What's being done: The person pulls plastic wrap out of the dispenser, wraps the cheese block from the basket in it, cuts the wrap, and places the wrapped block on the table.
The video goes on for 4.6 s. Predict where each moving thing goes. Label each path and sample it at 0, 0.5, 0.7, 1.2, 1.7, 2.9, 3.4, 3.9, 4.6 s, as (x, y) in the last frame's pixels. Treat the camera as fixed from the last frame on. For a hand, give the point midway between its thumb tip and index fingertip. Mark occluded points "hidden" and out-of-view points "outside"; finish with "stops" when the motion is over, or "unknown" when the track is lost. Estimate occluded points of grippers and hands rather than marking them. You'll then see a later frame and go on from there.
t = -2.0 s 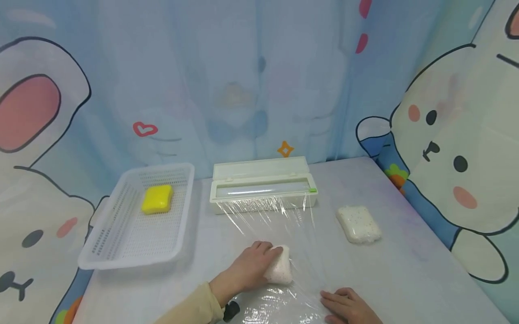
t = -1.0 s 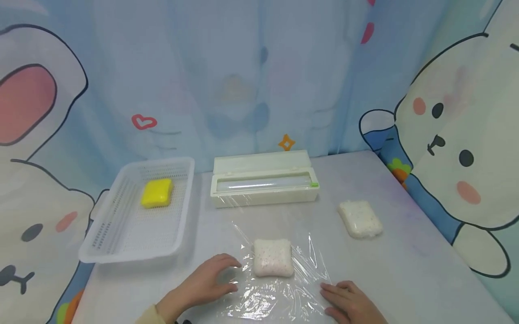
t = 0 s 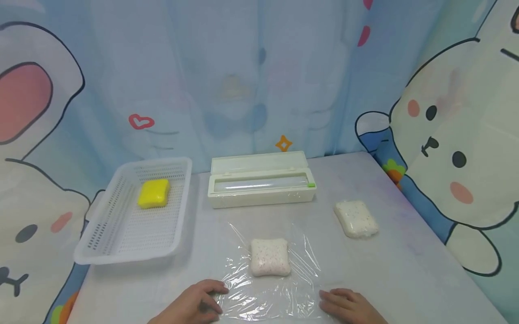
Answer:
pale toast-like block: (269, 257) (269, 257) (269, 257) (269, 257) (269, 257) (269, 257) (270, 256) (269, 255) (268, 227)
clear plastic wrap sheet: (270, 272) (270, 271) (270, 268) (270, 251) (269, 246) (269, 245) (267, 240) (266, 236) (267, 219)
left hand: (237, 311) (238, 308) (236, 303) (237, 271) (240, 249) (241, 259) (270, 269) (270, 260) (264, 216)
right hand: (333, 315) (333, 310) (336, 301) (336, 268) (330, 244) (331, 246) (299, 263) (296, 261) (295, 213)

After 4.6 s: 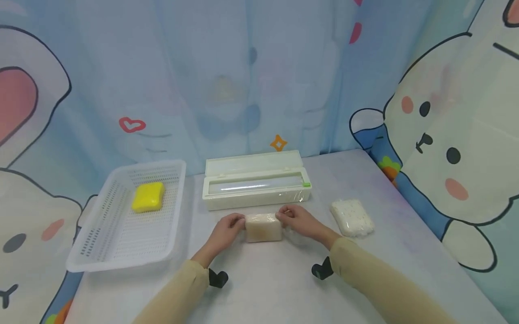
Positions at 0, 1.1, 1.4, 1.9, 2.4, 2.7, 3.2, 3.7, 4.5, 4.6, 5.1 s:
pale toast-like block: (264, 228) (261, 217) stops
left hand: (260, 217) (256, 211) (254, 214) (260, 212) (263, 212) (261, 211) (262, 213) (262, 214) (232, 190) (228, 188) (226, 191)
right hand: (291, 213) (289, 204) (290, 204) (301, 206) (300, 207) (293, 206) (288, 209) (290, 208) (293, 209) stops

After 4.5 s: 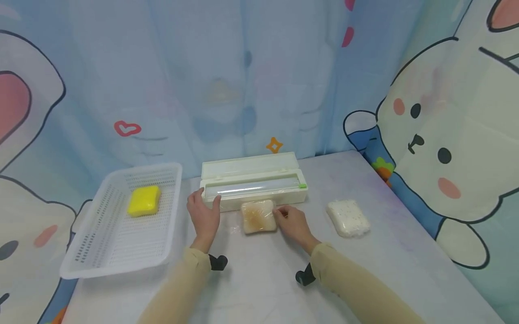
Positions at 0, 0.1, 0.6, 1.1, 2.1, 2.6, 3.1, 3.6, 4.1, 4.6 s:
green slide cutter: (302, 185) (302, 185) (302, 185) (302, 185) (303, 185) (301, 185) (297, 186) (288, 187) (281, 188) (261, 191)
right hand: (290, 210) (290, 211) (293, 213) (305, 197) (314, 185) (312, 185) (310, 185) (301, 186) (293, 187) (272, 189)

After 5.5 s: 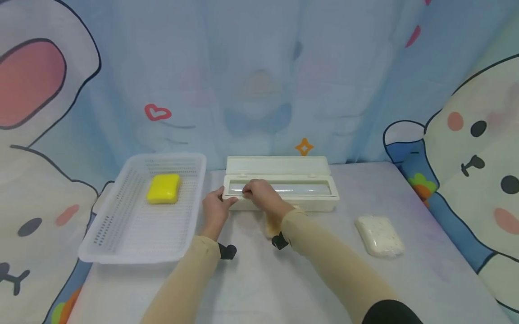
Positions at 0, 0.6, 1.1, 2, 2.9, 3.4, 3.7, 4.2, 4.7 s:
green slide cutter: (245, 194) (225, 196) stops
left hand: (245, 191) (244, 190) (243, 191) (244, 193) (248, 204) (252, 212) (256, 219) (268, 226) (277, 223)
right hand: (258, 193) (240, 192) (244, 192) (341, 202) (335, 203) (331, 208) (325, 218) (317, 225) (313, 222)

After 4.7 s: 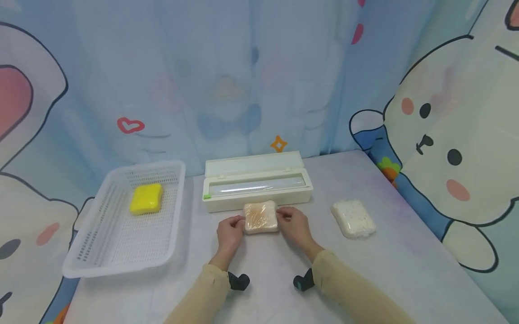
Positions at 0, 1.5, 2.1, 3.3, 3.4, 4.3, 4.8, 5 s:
pale toast-like block: (261, 217) (261, 218) (261, 218) (265, 222) (264, 223) (270, 227) (267, 226) (268, 233)
clear plastic wrap sheet: (261, 217) (261, 217) (262, 218) (265, 223) (265, 225) (271, 229) (269, 227) (270, 234)
left hand: (258, 218) (259, 217) (259, 212) (263, 217) (262, 217) (267, 217) (265, 219) (268, 223)
right hand: (292, 213) (292, 209) (291, 209) (293, 214) (294, 214) (296, 221) (296, 218) (294, 232)

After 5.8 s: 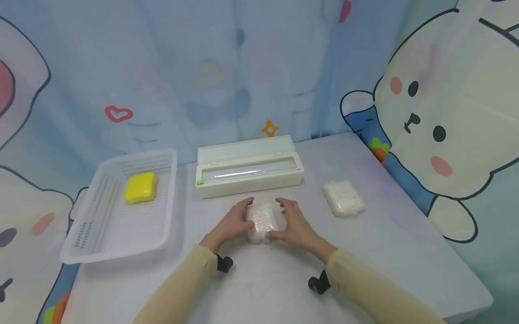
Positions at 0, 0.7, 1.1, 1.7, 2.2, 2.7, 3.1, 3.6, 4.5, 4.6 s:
pale toast-like block: (264, 222) (264, 222) (264, 222) (263, 223) (261, 225) (260, 223) (260, 224) (259, 223) (265, 218) (270, 211)
clear plastic wrap sheet: (264, 222) (264, 222) (264, 222) (263, 223) (261, 225) (260, 223) (260, 224) (259, 223) (265, 218) (270, 211)
left hand: (269, 208) (281, 220) (279, 222) (273, 220) (243, 213) (164, 243) (172, 242) stops
right hand: (284, 216) (278, 217) (278, 220) (278, 220) (277, 214) (273, 213) (274, 211) (270, 216) (277, 213) (285, 206)

